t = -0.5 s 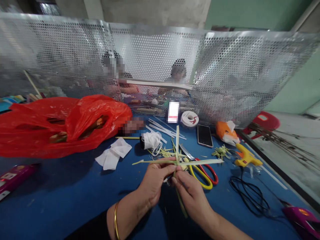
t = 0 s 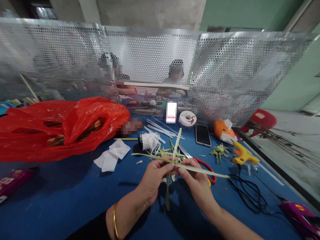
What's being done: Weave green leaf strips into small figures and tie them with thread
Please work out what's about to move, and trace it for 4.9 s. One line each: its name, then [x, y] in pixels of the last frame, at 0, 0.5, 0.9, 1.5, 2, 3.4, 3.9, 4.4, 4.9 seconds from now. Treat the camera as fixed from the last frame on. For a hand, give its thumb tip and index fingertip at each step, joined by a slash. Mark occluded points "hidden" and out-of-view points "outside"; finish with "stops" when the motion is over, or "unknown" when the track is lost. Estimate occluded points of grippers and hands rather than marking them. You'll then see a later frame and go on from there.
green woven leaf strip figure: [174, 164] [175, 167] [173, 167] [179, 181] [170, 160] [173, 163] [176, 170] stops
left hand: [177, 164]/[177, 160] [180, 169]/[180, 167] [177, 168]/[179, 167] [187, 180]/[184, 182] [174, 163]/[174, 158] [177, 165]/[177, 161] [178, 169]/[178, 168] [178, 168]/[176, 171] [179, 172]/[180, 171]
right hand: [179, 167]/[179, 169] [182, 172]/[182, 186] [181, 169]/[181, 169] [185, 161]/[183, 169] [174, 169]/[172, 175] [182, 164]/[178, 156] [178, 170]/[177, 173] [179, 169]/[179, 176] [176, 173]/[178, 178]

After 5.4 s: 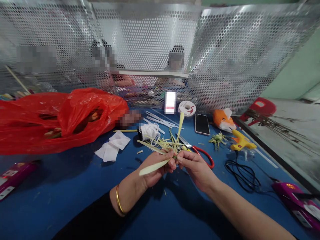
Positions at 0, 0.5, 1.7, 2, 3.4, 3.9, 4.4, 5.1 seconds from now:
green woven leaf strip figure: [174, 157] [174, 155] [178, 161] [178, 162] [174, 149] [171, 151] [169, 150] [181, 162]
left hand: [178, 154]/[176, 162] [176, 152]/[175, 157] [179, 162]/[178, 162] [181, 162]/[180, 163] [170, 154]/[176, 144] [173, 152]/[171, 151] [170, 145]/[174, 147] [179, 163]/[183, 158]
right hand: [177, 158]/[181, 166] [175, 156]/[176, 162] [185, 153]/[184, 160] [187, 150]/[187, 156] [182, 152]/[181, 159] [179, 159]/[181, 167] [184, 150]/[181, 148] [183, 151]/[181, 156]

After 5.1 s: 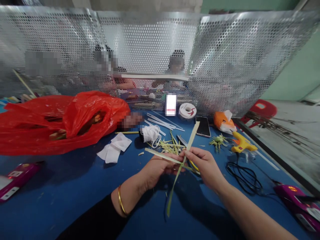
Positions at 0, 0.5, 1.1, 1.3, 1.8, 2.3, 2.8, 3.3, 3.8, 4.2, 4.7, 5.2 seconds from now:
green woven leaf strip figure: [182, 163] [182, 165] [178, 167] [176, 168] [167, 166] [167, 163] [172, 165] [173, 163] [166, 160] [173, 161] [178, 169] [173, 161]
left hand: [180, 164]/[184, 160] [183, 172]/[189, 171] [189, 170]/[185, 176] [183, 166]/[183, 173] [175, 154]/[176, 158] [171, 151]/[174, 155] [176, 155]/[179, 158] [175, 155]/[181, 159] [170, 149]/[173, 153] [179, 156]/[180, 164] [187, 167]/[188, 175] [178, 155]/[181, 161]
right hand: [184, 152]/[182, 158] [179, 158]/[180, 165] [179, 162]/[182, 169] [180, 167]/[176, 167] [171, 182]/[166, 179] [171, 182]/[163, 179] [183, 165]/[181, 167] [177, 157]/[179, 160] [177, 172]/[170, 173] [182, 159]/[180, 160] [182, 155]/[180, 158] [191, 146]/[190, 143]

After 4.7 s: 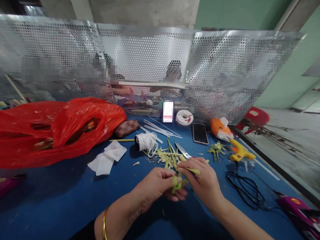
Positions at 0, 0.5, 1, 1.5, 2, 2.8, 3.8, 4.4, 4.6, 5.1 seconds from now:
green woven leaf strip figure: [177, 182] [171, 173] [171, 175] [170, 176] [170, 174] [172, 169] [171, 166] [173, 170] [173, 167] [174, 172]
left hand: [186, 180]/[187, 189] [176, 165]/[179, 172] [179, 169]/[182, 174] [176, 168]/[180, 170] [174, 170]/[180, 170] [168, 164]/[178, 168] [168, 161]/[175, 164] [173, 165]/[179, 173] [169, 163]/[176, 168] [174, 166]/[180, 175]
right hand: [181, 166]/[179, 169] [190, 156]/[188, 152] [187, 162]/[188, 171] [182, 165]/[188, 173] [180, 167]/[186, 174] [179, 164]/[183, 173] [181, 164]/[182, 167] [180, 170]/[178, 173] [181, 167]/[180, 166] [179, 171]/[180, 176]

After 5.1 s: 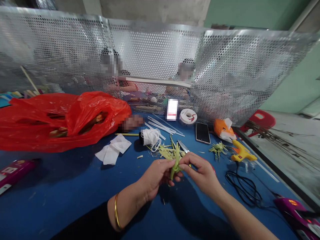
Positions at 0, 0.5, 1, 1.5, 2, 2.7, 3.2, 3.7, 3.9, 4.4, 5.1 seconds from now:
green woven leaf strip figure: [176, 166] [177, 168] [182, 176] [184, 174] [172, 156] [172, 154] [174, 156] [178, 168] [182, 174] [179, 158] [182, 156]
left hand: [176, 161]/[182, 169] [177, 161]/[183, 170] [182, 168]/[189, 180] [187, 174]/[190, 179] [175, 153]/[176, 157] [177, 157]/[176, 152] [176, 156]/[180, 157] [179, 158]/[184, 173] [189, 170]/[190, 182] [184, 152]/[186, 160] [185, 146]/[191, 161]
right hand: [181, 165]/[181, 170] [179, 164]/[183, 169] [186, 156]/[185, 162] [184, 155]/[182, 162] [171, 174]/[173, 179] [167, 188]/[175, 202] [172, 180]/[172, 183] [185, 158]/[183, 163] [182, 156]/[181, 162] [184, 133]/[187, 123] [187, 132]/[184, 133]

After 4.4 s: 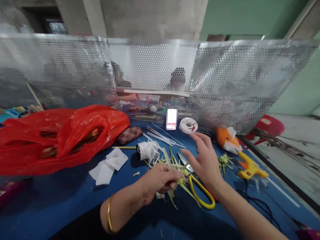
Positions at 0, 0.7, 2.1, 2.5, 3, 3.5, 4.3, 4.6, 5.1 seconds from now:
green woven leaf strip figure: [178, 180] [181, 178] [177, 175] [180, 175] [182, 185] [181, 176] [183, 193] [181, 176] [167, 153]
left hand: [184, 174]/[186, 183] [184, 167]/[192, 184] [181, 166]/[187, 178] [185, 177]/[188, 184] [194, 188]/[193, 196] [188, 176]/[184, 188] [197, 205]/[197, 216] [185, 171]/[188, 180] [172, 158]/[173, 149]
right hand: [183, 149]/[187, 138] [186, 150]/[183, 150] [177, 158]/[181, 168] [181, 156]/[184, 165] [173, 168]/[173, 174] [176, 161]/[182, 167] [172, 171]/[175, 176] [184, 152]/[180, 151] [165, 173]/[161, 171]

